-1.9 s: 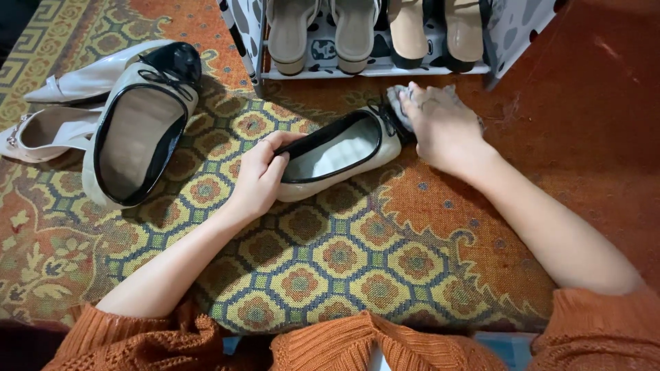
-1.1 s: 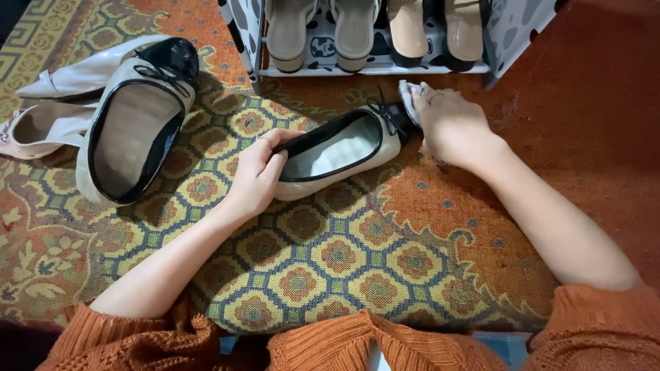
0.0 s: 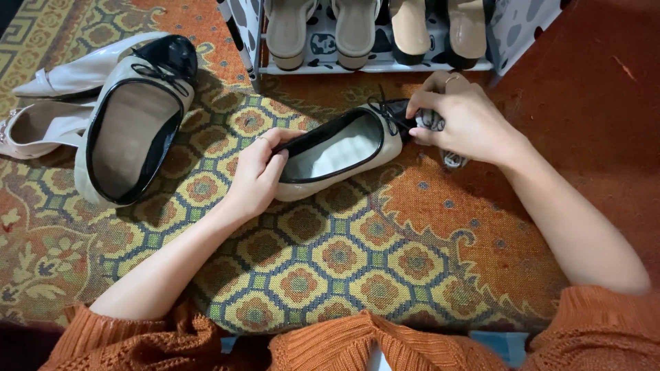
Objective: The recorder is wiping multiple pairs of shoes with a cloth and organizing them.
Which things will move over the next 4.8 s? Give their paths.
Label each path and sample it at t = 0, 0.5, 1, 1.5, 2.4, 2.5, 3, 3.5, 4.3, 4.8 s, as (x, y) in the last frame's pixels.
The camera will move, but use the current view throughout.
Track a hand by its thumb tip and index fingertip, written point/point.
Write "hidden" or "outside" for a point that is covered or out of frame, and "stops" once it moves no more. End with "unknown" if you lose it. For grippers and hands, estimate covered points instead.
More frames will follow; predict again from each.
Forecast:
cream ballet flat with black toe cap and bow: (342, 147) (341, 149) (342, 147) (344, 147) (342, 148) (342, 149) (340, 151) (346, 146) (357, 159) (366, 166)
grey striped cloth: (436, 126) (434, 126) (431, 129) (447, 129) (426, 83) (401, 112) (357, 129) (413, 93) (356, 167) (385, 183)
left hand: (283, 153)/(298, 134) (283, 154)/(298, 135) (284, 154)/(298, 135) (284, 152)/(299, 135) (283, 154)/(296, 135) (283, 152)/(298, 134) (284, 154)/(298, 136) (298, 154)/(302, 131) (351, 222)/(330, 153) (346, 259)/(379, 202)
right hand: (413, 136)/(414, 113) (410, 129)/(414, 120) (404, 127)/(409, 119) (419, 130)/(416, 122) (429, 74)/(438, 51) (400, 105)/(403, 67) (376, 160)/(348, 149) (427, 97)/(407, 74) (377, 193)/(360, 177) (391, 185)/(380, 180)

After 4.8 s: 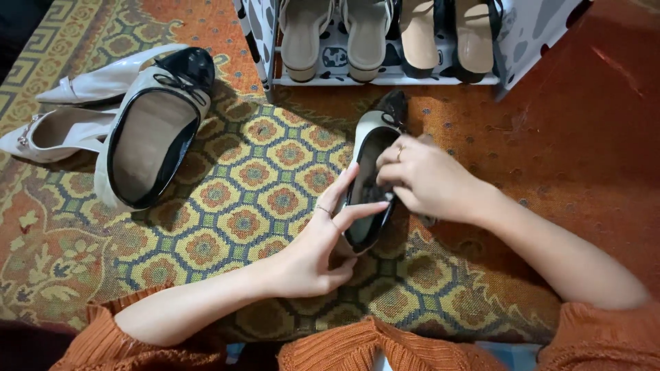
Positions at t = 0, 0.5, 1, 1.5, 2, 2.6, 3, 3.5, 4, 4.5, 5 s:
cream ballet flat with black toe cap and bow: (372, 172) (377, 162) (413, 172) (415, 183) (418, 180) (413, 178) (420, 177) (425, 183) stops
grey striped cloth: (390, 190) (387, 162) (427, 157) (415, 152) (414, 138) (427, 167) (421, 137) (465, 141) (442, 146) (424, 133) (431, 130)
left hand: (350, 264)/(384, 208) (375, 251)/(365, 211) (469, 252)/(443, 231) (381, 108)/(387, 109) (382, 112)/(389, 115) (382, 115)/(390, 110) (383, 117)/(390, 113) (381, 98)/(391, 87) (418, 142)/(419, 122) (425, 151)/(410, 97) (402, 142)/(405, 120)
right hand: (395, 192)/(385, 187) (402, 163)/(388, 150) (443, 153)/(430, 127) (433, 194)/(401, 170) (397, 172)/(391, 162) (440, 213)/(437, 203) (404, 174)/(391, 158) (491, 134)/(450, 125) (472, 135)/(453, 115) (433, 146)/(437, 127) (473, 161)/(457, 149)

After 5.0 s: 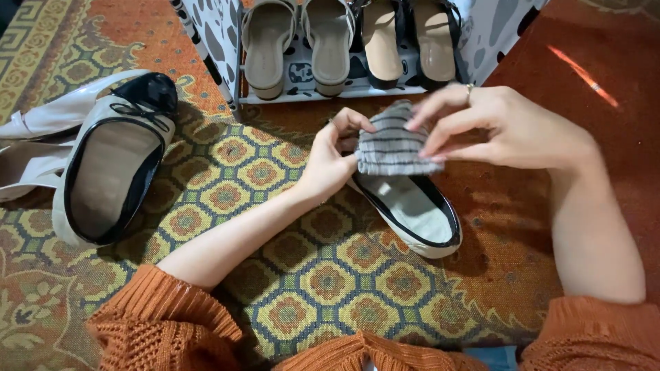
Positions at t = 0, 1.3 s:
grey striped cloth: (397, 142) (406, 153)
left hand: (371, 155)/(372, 133) (336, 122)/(348, 120)
right hand: (439, 170)/(422, 160) (374, 186)/(361, 172)

